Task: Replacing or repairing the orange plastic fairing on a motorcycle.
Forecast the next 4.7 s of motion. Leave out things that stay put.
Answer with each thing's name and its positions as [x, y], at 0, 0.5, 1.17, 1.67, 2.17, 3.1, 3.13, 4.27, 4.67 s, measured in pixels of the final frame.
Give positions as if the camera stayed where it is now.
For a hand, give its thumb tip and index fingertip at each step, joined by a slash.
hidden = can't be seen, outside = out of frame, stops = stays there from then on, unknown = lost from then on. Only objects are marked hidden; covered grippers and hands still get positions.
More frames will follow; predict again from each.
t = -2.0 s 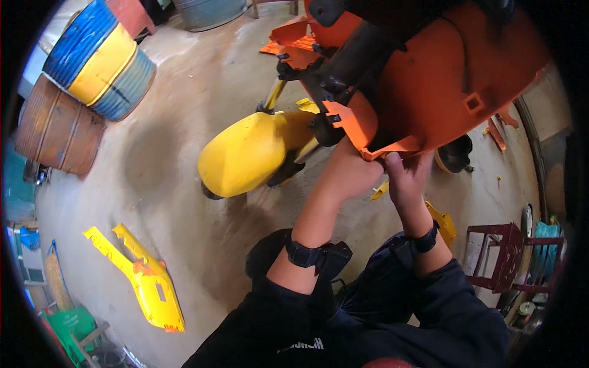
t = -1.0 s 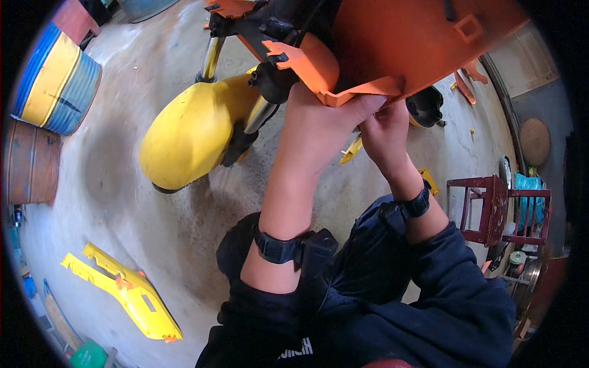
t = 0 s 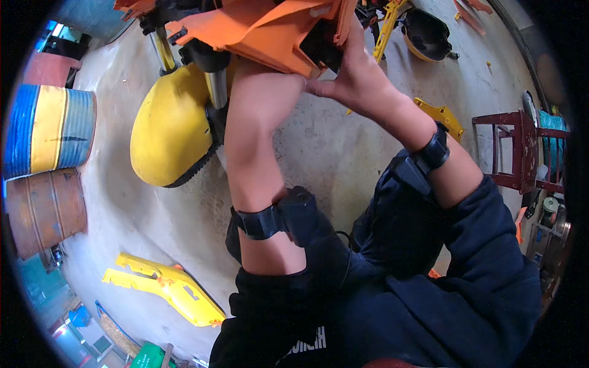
angular orange inner fairing panel: [262, 37] [249, 34] [241, 36] [233, 42] [245, 32] [225, 35] [225, 35] [264, 31] [295, 18]
large curved orange leg shield: [342, 14] outside outside outside outside stops
left hand: [291, 70]/[274, 45] [297, 61]/[270, 24] [293, 57]/[268, 19] [294, 75]/[266, 43] [291, 37]/[252, 17] [294, 39]/[244, 6] [295, 38]/[246, 5] [318, 41]/[293, 19] [326, 47]/[303, 41]
right hand: [313, 45]/outside [291, 80]/[350, 1] [291, 74]/[344, 3] [321, 83]/[323, 40] [347, 56]/[341, 51] [336, 58]/[326, 55] [337, 59]/[326, 56] [343, 61]/[330, 60] [376, 72]/[362, 59]

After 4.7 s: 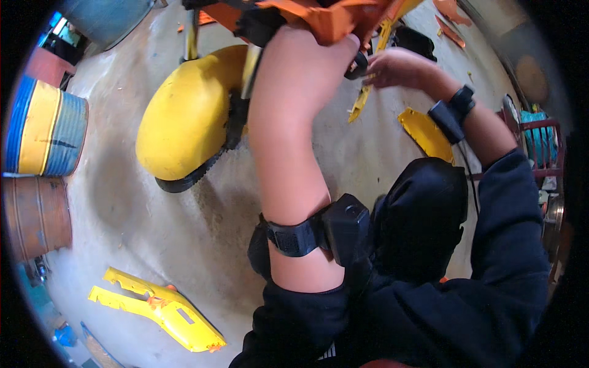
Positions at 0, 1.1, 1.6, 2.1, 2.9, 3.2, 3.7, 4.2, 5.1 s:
angular orange inner fairing panel: [327, 17] [310, 49] [305, 56] [304, 57] [301, 52] [294, 53] [306, 50] [314, 53] [285, 47]
large curved orange leg shield: outside outside outside outside outside outside outside [215, 19] [215, 19]
left hand: [350, 42]/[325, 40] outside outside outside outside outside/[220, 2] outside/[256, 6] [311, 8]/outside outside
right hand: [372, 78]/[358, 68] [322, 76]/[310, 80] [336, 73]/[313, 74] [327, 69]/[311, 75] [334, 65]/[310, 64] [332, 65]/[309, 64] [330, 67]/[299, 68] [328, 67]/[313, 67] [311, 76]/[303, 72]

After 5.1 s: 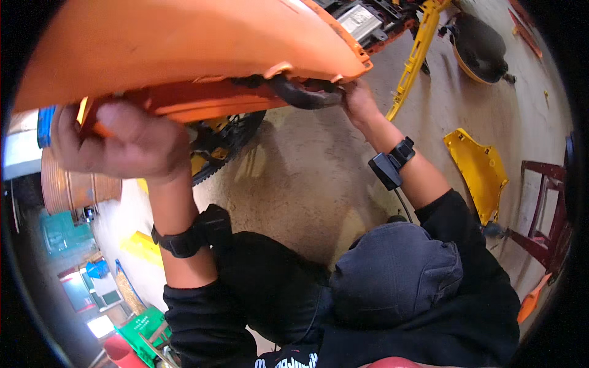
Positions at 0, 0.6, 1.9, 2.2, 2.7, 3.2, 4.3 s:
angular orange inner fairing panel: [193, 101] [188, 118] [237, 119] [250, 122] [244, 122] [212, 129] [148, 116]
left hand: [108, 100]/[70, 106] [100, 87]/[73, 123] [97, 94]/[82, 63] [95, 112]/[97, 72] [82, 109]/[102, 78] [79, 130]/[93, 63] [114, 181]/[139, 169]
right hand: [338, 76]/[330, 70] [346, 68]/[334, 66] [337, 74]/[327, 68] [332, 80]/[322, 76] [326, 76]/[320, 69] [340, 93]/[328, 89] [392, 29]/[376, 27]

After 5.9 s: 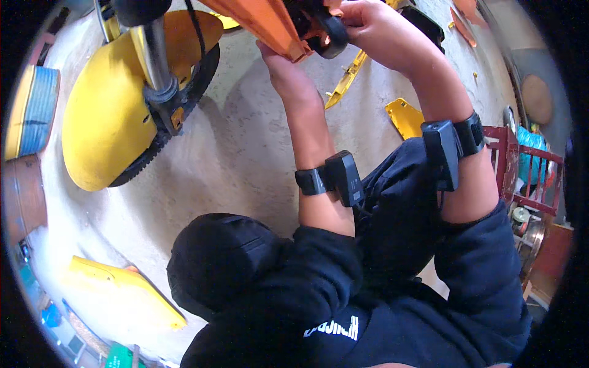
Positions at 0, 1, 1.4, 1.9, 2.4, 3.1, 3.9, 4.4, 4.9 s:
angular orange inner fairing panel: [267, 23] outside outside outside outside [268, 3] outside outside [266, 5]
left hand: [267, 29]/[287, 11] [259, 40]/[268, 15] [253, 57]/[269, 27] [254, 57]/[272, 23] [256, 58]/[267, 32] [284, 65]/[279, 49] [285, 47]/[270, 55] [280, 49]/[258, 54] [286, 44]/[265, 44]
right hand: [336, 30]/[319, 27] [339, 32]/[322, 22] [341, 30]/[323, 17] [346, 25]/[333, 10] [328, 43]/[320, 43] [317, 68]/[317, 49] [325, 57]/[327, 48] [315, 35]/[318, 18] [293, 23]/outside

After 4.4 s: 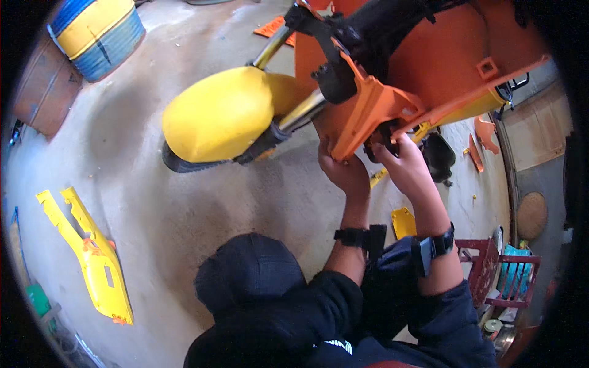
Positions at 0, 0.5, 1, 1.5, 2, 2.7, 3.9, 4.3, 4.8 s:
angular orange inner fairing panel: [368, 109] [344, 106] [309, 91] [286, 90] [286, 88] [295, 95] [289, 111] [260, 87] [278, 105]
large curved orange leg shield: [460, 60] [445, 69] [403, 75] [367, 45] [361, 37] [367, 59] [322, 12] [300, 15] [373, 43]
left hand: [342, 142]/[326, 138] [346, 140]/[332, 134] [354, 143]/[335, 131] [342, 138]/[318, 130] [352, 141]/[323, 135] [359, 143]/[326, 140] [365, 145]/[342, 135] [336, 176]/[333, 159] [379, 117]/[390, 109]
right hand: [374, 145]/[378, 134] [370, 135]/[380, 118] [372, 141]/[383, 124] [373, 146]/[381, 131] [367, 147]/[379, 132] [370, 152]/[379, 138] [366, 142]/[353, 138] stops

